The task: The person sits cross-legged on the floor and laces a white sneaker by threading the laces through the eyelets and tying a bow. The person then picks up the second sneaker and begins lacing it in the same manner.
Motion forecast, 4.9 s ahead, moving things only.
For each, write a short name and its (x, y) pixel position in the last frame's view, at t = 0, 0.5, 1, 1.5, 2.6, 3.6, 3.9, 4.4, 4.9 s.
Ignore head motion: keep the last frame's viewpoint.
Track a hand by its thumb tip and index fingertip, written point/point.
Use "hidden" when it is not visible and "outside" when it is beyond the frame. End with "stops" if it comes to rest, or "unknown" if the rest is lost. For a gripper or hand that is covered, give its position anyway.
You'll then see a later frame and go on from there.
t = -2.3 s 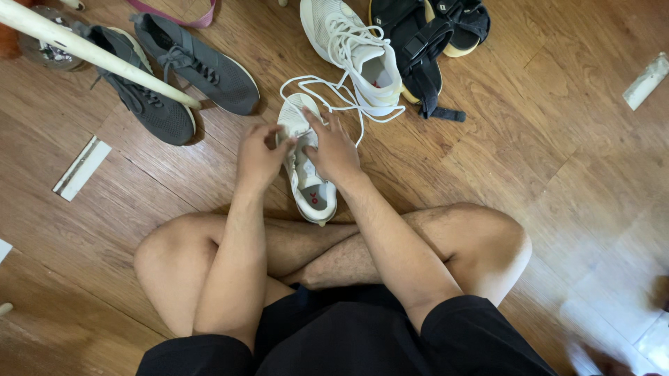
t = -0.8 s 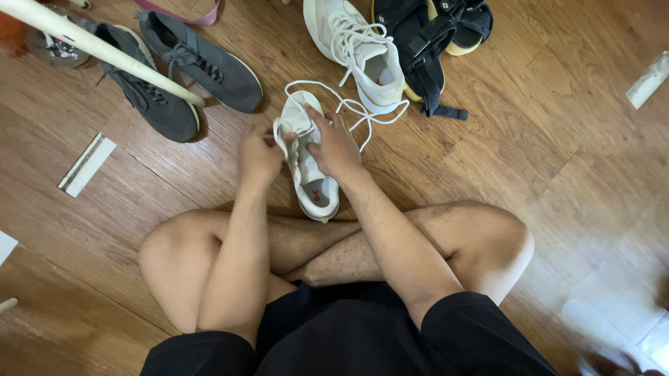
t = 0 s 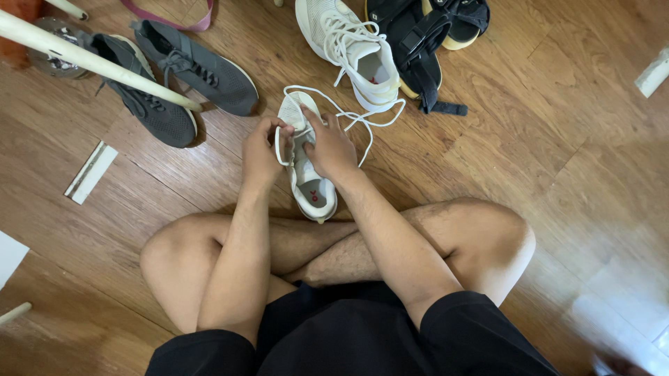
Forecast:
white shoelace: (329, 104) (307, 119) (306, 120) (304, 121) (286, 124) (286, 126) (287, 126) (286, 121) (296, 113)
left hand: (292, 127)/(289, 130) (273, 131)/(247, 97) (285, 135)/(287, 122) (287, 130)/(284, 132) (267, 113)/(263, 110) (293, 135)/(287, 134) (290, 126)/(288, 126) (285, 128)/(279, 112) (296, 142)/(296, 124)
right hand: (306, 145)/(303, 107) (307, 146)/(304, 108) (305, 146)/(303, 108) (306, 146)/(302, 109) (305, 147)/(303, 110) (306, 145)/(303, 110) (306, 145)/(303, 109) (305, 146)/(303, 110) (299, 124)/(305, 125)

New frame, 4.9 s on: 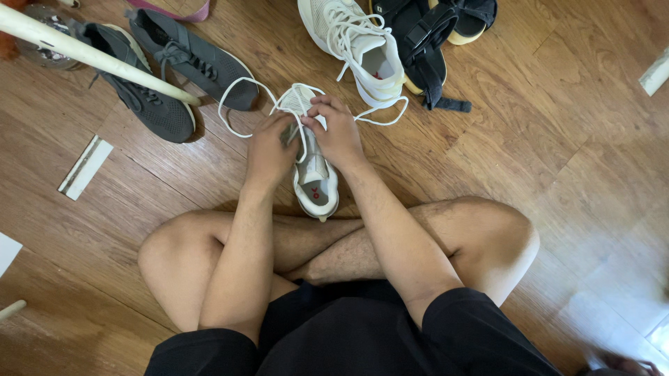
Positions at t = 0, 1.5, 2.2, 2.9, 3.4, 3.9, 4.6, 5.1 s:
white shoelace: (299, 108) (329, 111) (344, 108) (345, 120) (359, 112) (355, 124) (360, 122) (371, 116)
right hand: (301, 118)/(308, 119) (337, 98)/(335, 102) (312, 120)/(308, 117) (344, 136)/(330, 89) (312, 129)/(314, 127) (355, 152)/(350, 157) (336, 163)/(341, 165) (312, 136)/(315, 125)

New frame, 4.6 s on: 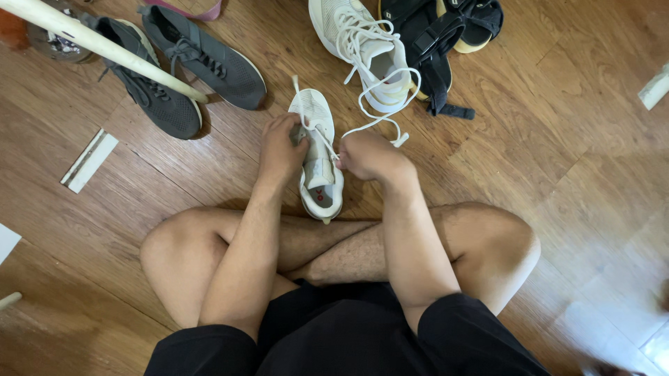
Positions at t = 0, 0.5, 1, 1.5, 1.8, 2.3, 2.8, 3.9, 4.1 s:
white shoelace: (366, 125) (377, 120) (379, 121) (365, 131) (369, 140) (384, 120) (383, 122) (354, 157) (349, 160)
left hand: (305, 139)/(304, 126) (306, 140)/(305, 127) (306, 139)/(307, 125) (305, 141)/(306, 127) (307, 141)/(310, 129) (306, 140)/(310, 126) (304, 141)/(308, 128) (296, 119)/(305, 118) (279, 121)/(288, 120)
right hand: (340, 165)/(345, 168) (317, 138)/(320, 127) (333, 136)/(332, 141) (362, 160)/(369, 167) (388, 147)/(385, 161) (321, 131)/(323, 116) (322, 125)/(325, 125) (326, 128)/(327, 123) (348, 142)/(343, 141)

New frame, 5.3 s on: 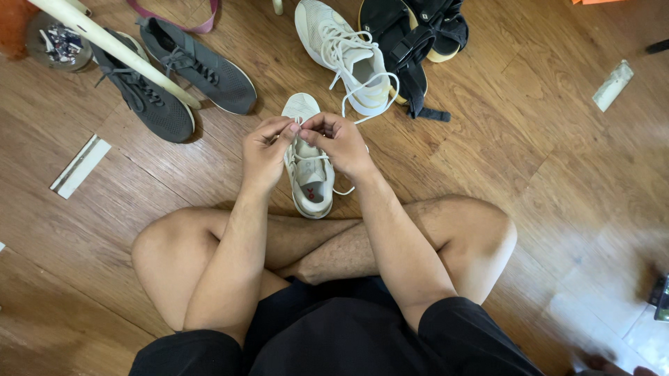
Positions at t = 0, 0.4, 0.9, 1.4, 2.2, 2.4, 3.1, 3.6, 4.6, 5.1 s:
white shoelace: (324, 151) (324, 150) (249, 151) (351, 209) (383, 187) (378, 200) (318, 186) (352, 184) (287, 172) (319, 163)
left hand: (297, 124)/(297, 118) (294, 122)/(295, 120) (85, 111)/(91, 107) (280, 158)/(279, 125) (336, 137)/(360, 154) (341, 138)/(359, 160) (194, 101)/(212, 83) (378, 202)/(364, 176) (255, 132)/(279, 145) (328, 148)/(321, 154)
right hand: (300, 134)/(302, 127) (296, 138)/(302, 124) (324, 152)/(317, 138) (363, 179)/(353, 163) (370, 151)/(379, 133) (368, 140)/(380, 131) (367, 185)/(367, 165) (394, 196)/(380, 185) (349, 191)/(339, 183) (347, 194)/(341, 183)

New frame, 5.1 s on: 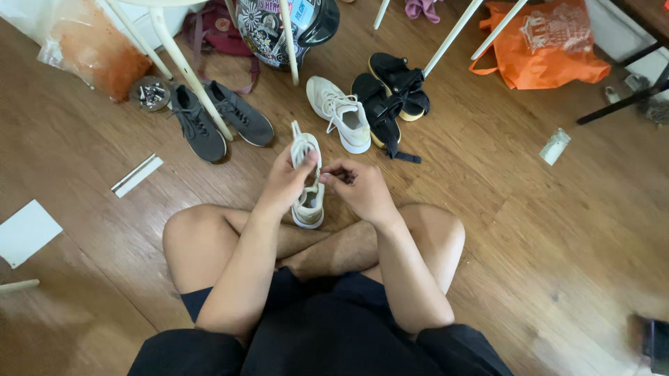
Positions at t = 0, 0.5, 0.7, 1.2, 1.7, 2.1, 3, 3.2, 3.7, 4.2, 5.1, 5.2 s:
white sneaker: (307, 188) (307, 188) (307, 188) (288, 128) (298, 141) (301, 151) (304, 160) (304, 158) (303, 167) (296, 137) (280, 115) (283, 119)
white shoelace: (306, 156) (264, 164) (260, 168) (301, 170) (306, 183) (311, 180) (309, 182) (309, 178) (277, 134) stops
left hand: (314, 148)/(310, 156) (265, 147)/(277, 160) (256, 150)/(267, 158) (301, 173)/(310, 173) (302, 187)/(308, 177) (311, 198)/(311, 192) (314, 202)/(312, 204) (310, 200)/(310, 200) (298, 189)/(294, 200) (301, 168)/(282, 152) (287, 153)/(273, 143) (289, 158)/(278, 145)
right hand: (324, 177)/(320, 169) (310, 179)/(310, 169) (308, 200)/(306, 169) (312, 162)/(311, 157) (315, 161)/(314, 157) (315, 162)/(313, 157) (317, 163)/(315, 158) (318, 165)/(317, 158) (310, 188)/(321, 191) (312, 170)/(313, 158) (349, 150)/(361, 130) (345, 153)/(357, 130)

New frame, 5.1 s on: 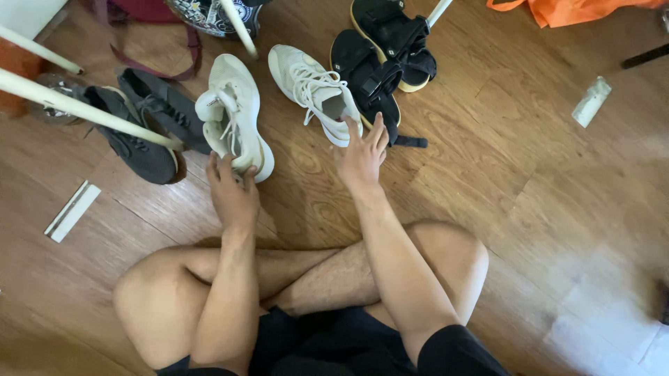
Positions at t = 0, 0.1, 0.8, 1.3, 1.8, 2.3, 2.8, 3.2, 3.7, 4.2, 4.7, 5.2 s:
white sneaker: (234, 117) (238, 120) (243, 137) (240, 128) stops
white sneaker: (316, 94) (316, 94) (297, 163) (295, 179) (304, 176) (299, 188) stops
left hand: (253, 166)/(232, 156) (257, 170)/(239, 157) (247, 185)/(233, 173) (289, 205)/(273, 196) (299, 198)/(286, 191) (296, 219)/(281, 202) (312, 201)/(307, 198) (315, 209)/(310, 200) (277, 195)/(276, 201) (283, 207)/(273, 206) (288, 215)/(277, 206) (289, 214)/(278, 204)
right hand: (333, 150)/(345, 120) (328, 153)/(340, 119) (304, 213)/(314, 204) (333, 210)/(340, 195) (318, 190)/(325, 175) (324, 206)/(318, 185) (334, 209)/(322, 190) (320, 217)/(322, 199) (327, 215)/(326, 199) (314, 214)/(313, 191) (292, 205)/(294, 204) (291, 211)/(293, 208)

